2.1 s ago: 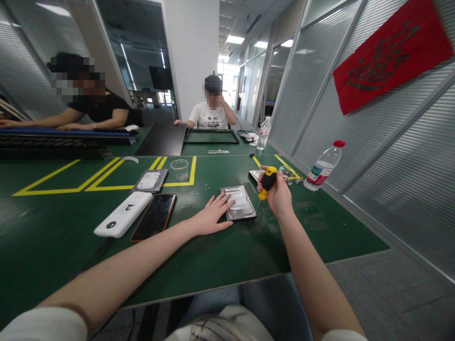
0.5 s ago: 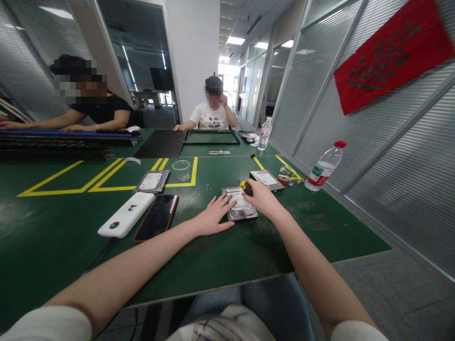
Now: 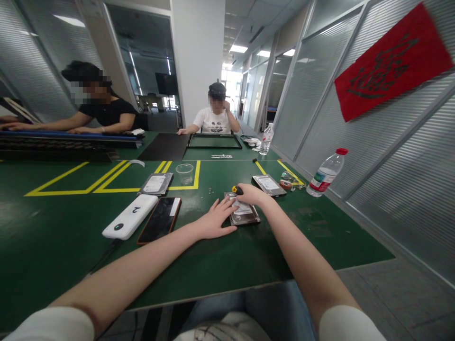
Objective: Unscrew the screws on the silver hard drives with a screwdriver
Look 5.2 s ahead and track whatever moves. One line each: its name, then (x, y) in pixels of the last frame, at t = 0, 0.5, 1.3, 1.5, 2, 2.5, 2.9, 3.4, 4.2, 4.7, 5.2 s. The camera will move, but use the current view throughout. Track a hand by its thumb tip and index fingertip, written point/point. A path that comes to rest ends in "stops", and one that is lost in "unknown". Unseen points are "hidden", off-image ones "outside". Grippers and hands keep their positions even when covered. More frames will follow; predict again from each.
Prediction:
yellow and black screwdriver: (238, 190) (249, 179) (238, 188) (239, 187) (237, 188) (233, 186) stops
silver hard drive: (242, 208) (248, 227) stops
left hand: (236, 230)/(239, 209) (241, 262)/(254, 228) unknown
right hand: (237, 197)/(235, 192) (243, 182)/(246, 184) (234, 180)/(241, 181) (235, 179)/(242, 180) (232, 181)/(236, 176) (234, 181)/(234, 164) (227, 166)/(230, 170) (233, 168)/(229, 164) (233, 169)/(233, 167) (235, 170)/(234, 170) (238, 172)/(234, 170)

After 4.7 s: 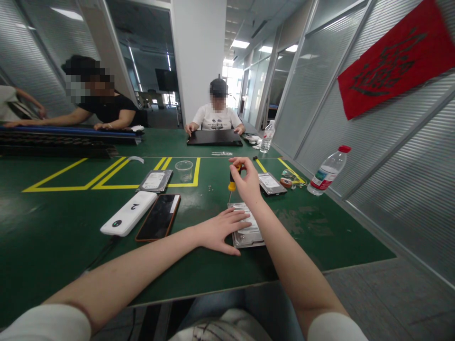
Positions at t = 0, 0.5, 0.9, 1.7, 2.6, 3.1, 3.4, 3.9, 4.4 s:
yellow and black screwdriver: (233, 181) (233, 182) (235, 182) (236, 182) (265, 182) stops
right hand: (235, 166)/(234, 166) (239, 168)/(234, 166) (239, 166)/(235, 164) (237, 164)/(236, 163) (277, 163)/(269, 169) (268, 163)/(270, 166) (277, 163)/(268, 162) stops

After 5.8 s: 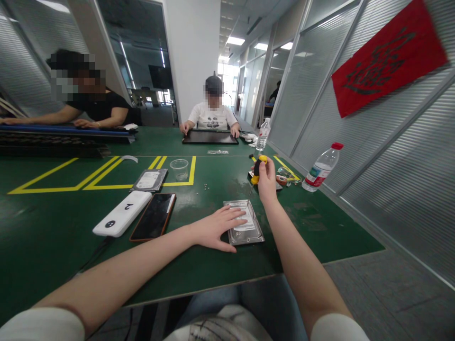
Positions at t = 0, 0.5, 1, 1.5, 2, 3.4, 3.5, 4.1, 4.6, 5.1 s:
yellow and black screwdriver: (256, 176) (231, 179) (230, 180) (262, 171) (260, 181) (257, 183) (258, 183) (256, 183) (255, 183) (260, 181)
silver hard drive: (243, 222) (242, 222) (242, 222) (243, 221) (241, 216) (237, 209) stops
right hand: (264, 161)/(261, 160) (239, 165)/(236, 162) (235, 167)/(233, 165) (278, 155)/(273, 157) (265, 159)/(265, 163) (264, 161)/(261, 169) (264, 161)/(260, 169) (261, 163)/(263, 166) (260, 163)/(260, 165) (267, 161)/(269, 165)

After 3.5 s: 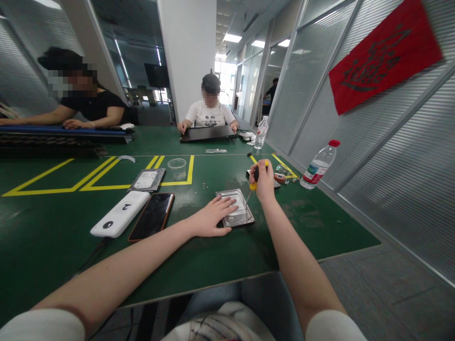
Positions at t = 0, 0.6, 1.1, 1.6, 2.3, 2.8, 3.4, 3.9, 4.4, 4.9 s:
yellow and black screwdriver: (255, 181) (254, 181) (253, 181) (258, 178) (255, 183) (255, 182) (254, 180) (258, 174) (233, 179) (231, 181)
silver hard drive: (235, 207) (234, 207) (235, 208) (234, 207) (235, 207) (235, 207) (235, 208) (236, 209) (241, 220) (241, 220)
right hand: (261, 159)/(257, 167) (258, 160)/(260, 163) (257, 161)/(258, 163) (264, 158)/(266, 163) (258, 160)/(264, 165) (257, 161)/(263, 165) (265, 160)/(260, 159) (275, 157)/(272, 159) (235, 166)/(240, 163) (231, 168)/(235, 164)

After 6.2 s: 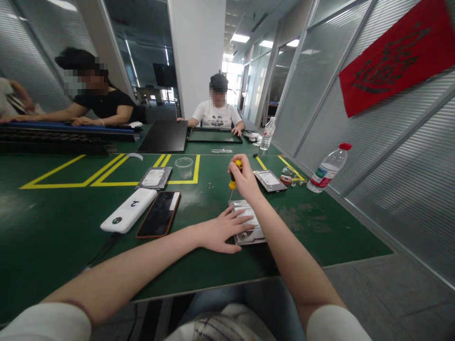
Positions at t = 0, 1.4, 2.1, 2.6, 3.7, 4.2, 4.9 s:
right hand: (232, 165)/(233, 162) (237, 160)/(233, 159) (240, 159)/(234, 161) (241, 159)/(235, 165) (242, 159)/(236, 162) (242, 159)/(235, 163) (235, 161)/(235, 167)

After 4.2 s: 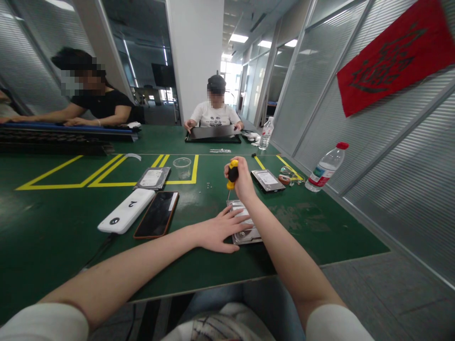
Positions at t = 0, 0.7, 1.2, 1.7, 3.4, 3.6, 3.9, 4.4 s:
right hand: (238, 158)/(232, 162) (231, 160)/(232, 166) (234, 158)/(234, 163) (234, 159)/(233, 163) (228, 172)/(242, 178) (231, 172)/(239, 172) (237, 181)/(233, 181) (231, 179)/(238, 177)

